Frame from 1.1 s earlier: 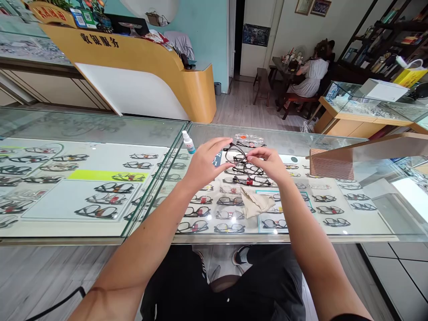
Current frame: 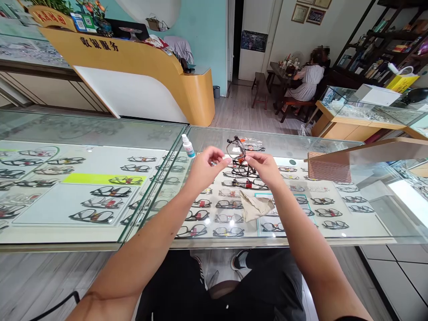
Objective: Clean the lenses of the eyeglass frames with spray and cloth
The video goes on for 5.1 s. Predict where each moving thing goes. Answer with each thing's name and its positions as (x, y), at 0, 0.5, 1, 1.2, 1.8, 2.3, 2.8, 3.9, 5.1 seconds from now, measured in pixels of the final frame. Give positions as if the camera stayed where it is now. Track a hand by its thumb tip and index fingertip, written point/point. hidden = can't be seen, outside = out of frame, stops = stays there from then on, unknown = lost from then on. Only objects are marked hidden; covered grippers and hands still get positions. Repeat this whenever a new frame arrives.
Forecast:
black full-rim eyeglasses: (239, 153) (229, 150) (230, 151) (249, 147) (251, 151) (248, 154) stops
black and clear rim eyeglasses: (251, 148) (251, 148) (251, 148) (251, 148) (251, 148) (251, 148) (250, 147) (237, 152) (238, 152)
left hand: (233, 161)/(228, 156) (235, 161)/(230, 162) (229, 151)/(225, 153) (242, 149)/(240, 150) (248, 151)/(247, 152) (248, 153)/(247, 151) (249, 146)/(249, 145) (233, 156)/(231, 158) (233, 156)/(228, 158)
right hand: (243, 158)/(241, 160) (235, 164)/(229, 161) (284, 141)/(288, 156) (289, 144)/(291, 157) (285, 145)/(287, 157) (284, 145)/(287, 157) (285, 144)/(287, 157) (251, 150)/(258, 162) (243, 157)/(249, 160)

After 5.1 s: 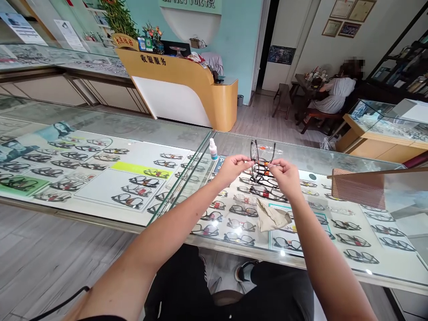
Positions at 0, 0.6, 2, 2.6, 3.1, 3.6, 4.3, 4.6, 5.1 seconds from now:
black and clear rim eyeglasses: (259, 159) (246, 148) (262, 160) (273, 156) (280, 153) (265, 159) (257, 164) (272, 157) (273, 156)
small white spray bottle: (213, 149) (213, 149) (213, 149) (211, 148) (212, 148) (235, 159) (243, 165) (249, 169) (251, 170)
left hand: (256, 163)/(250, 164) (245, 152)/(241, 154) (259, 168)/(256, 169) (217, 146)/(203, 136) (220, 150)/(216, 148) (228, 138)/(238, 163) (247, 153)/(248, 168) (253, 158)/(250, 174) (256, 165)/(251, 178)
right hand: (266, 165)/(270, 169) (272, 162)/(273, 167) (254, 173)/(252, 165) (265, 166)/(262, 164) (274, 162)/(269, 160) (262, 169)/(257, 169) (256, 172)/(249, 174) (270, 163)/(261, 164) (270, 162)/(262, 164)

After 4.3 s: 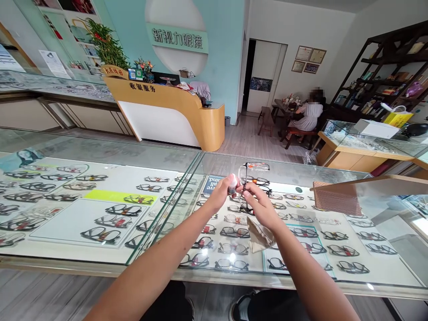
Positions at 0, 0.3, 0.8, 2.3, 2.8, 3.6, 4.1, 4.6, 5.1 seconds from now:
black and clear rim eyeglasses: (245, 184) (258, 176) (258, 176) (280, 169) (278, 168) (281, 168) (277, 169) (275, 170) (266, 173)
small white spray bottle: (232, 185) (238, 188) (241, 190) (211, 171) stops
beige cleaning cloth: (260, 235) (260, 235) (260, 235) (271, 233) (268, 238) (248, 193) (238, 188) (236, 182) (234, 179)
left hand: (235, 174)/(237, 188) (241, 179)/(240, 193) (244, 185)/(241, 197) (257, 224)/(270, 222) (258, 229)/(260, 233) (246, 188)/(247, 184) (237, 185)/(236, 180) (236, 179)/(235, 176) (233, 172)/(231, 172)
right hand: (245, 191)/(238, 194) (256, 181)/(249, 183) (257, 181)/(250, 183) (280, 169)/(272, 170) (280, 168)/(270, 170) (280, 169)/(272, 169) (278, 170)/(270, 171) (277, 172)/(269, 173) (267, 177)/(259, 178)

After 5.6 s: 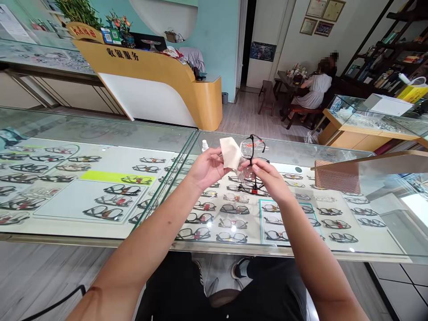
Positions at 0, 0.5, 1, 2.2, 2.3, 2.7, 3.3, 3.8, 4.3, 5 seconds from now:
black and clear rim eyeglasses: (250, 161) (248, 162) (238, 169) (240, 170) (240, 170) (241, 171) (243, 168) (238, 174) (239, 173) (245, 168)
beige cleaning cloth: (231, 153) (230, 156) (229, 158) (233, 157) (233, 157) (238, 158) (235, 160) stops
right hand: (251, 165)/(242, 168) (249, 168)/(240, 172) (237, 176)/(235, 182) (239, 175)/(232, 181) (239, 175)/(232, 181) (239, 175)/(235, 183) (243, 172)/(236, 180) (236, 180)/(231, 188) (238, 177)/(233, 187) (244, 170)/(237, 181)

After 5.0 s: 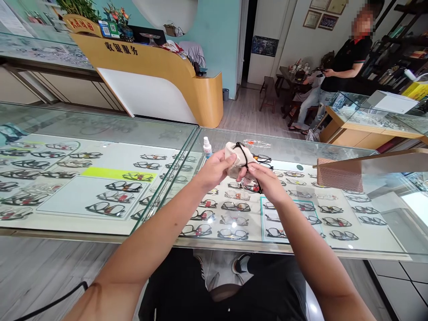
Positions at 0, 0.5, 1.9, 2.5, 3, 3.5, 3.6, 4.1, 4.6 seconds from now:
black and clear rim eyeglasses: (247, 165) (247, 165) (265, 153) (258, 156) (252, 159) (250, 159) (248, 159) (250, 159) (253, 161)
beige cleaning cloth: (238, 159) (239, 156) (248, 172) (248, 175) (242, 175) (238, 170) (236, 168) (237, 168) (240, 170)
left hand: (242, 157)/(242, 162) (242, 159)/(242, 161) (244, 158)/(243, 172) (252, 165)/(250, 176) (247, 161)/(250, 171) (249, 162)/(249, 163) (243, 157)/(247, 163) (248, 160)/(246, 164) (246, 157)/(245, 172)
right hand: (246, 168)/(239, 179) (246, 167)/(239, 180) (267, 155)/(257, 159) (260, 157)/(248, 160) (250, 162)/(243, 167) (247, 163)/(240, 167) (242, 166)/(236, 167) (248, 165)/(236, 157) (250, 162)/(234, 163)

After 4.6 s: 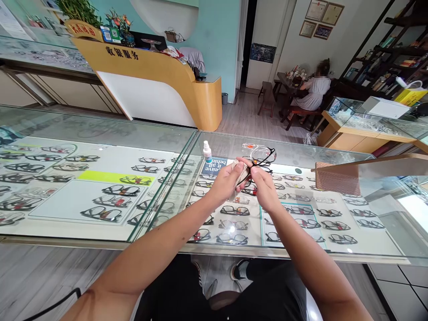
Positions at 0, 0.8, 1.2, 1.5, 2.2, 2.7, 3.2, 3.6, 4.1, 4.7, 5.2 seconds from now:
black and clear rim eyeglasses: (253, 165) (259, 165) (261, 164) (269, 160) (272, 159) (283, 156) (281, 155) (273, 164) (270, 183) (256, 167) (244, 148)
beige cleaning cloth: (241, 174) (243, 177) (244, 186) (245, 182) (255, 175) (254, 184) (257, 224) (253, 229) stops
left hand: (246, 161)/(246, 176) (254, 172)/(250, 180) (250, 166)/(254, 180) (246, 163)/(252, 173) (259, 183)/(266, 162) (255, 183)/(264, 183) (269, 208)/(268, 208) (258, 200)/(268, 204) (261, 195)/(249, 153) (246, 172)/(231, 147) (236, 155)/(217, 136)
right hand: (251, 166)/(235, 167) (258, 165)/(238, 163) (262, 161)/(243, 162) (273, 154)/(253, 159) (270, 161)/(255, 154) (285, 153)/(271, 148) (283, 153)/(270, 158) (276, 161)/(264, 173) (271, 180)/(262, 197) (281, 158)/(260, 178) (252, 165)/(267, 151)

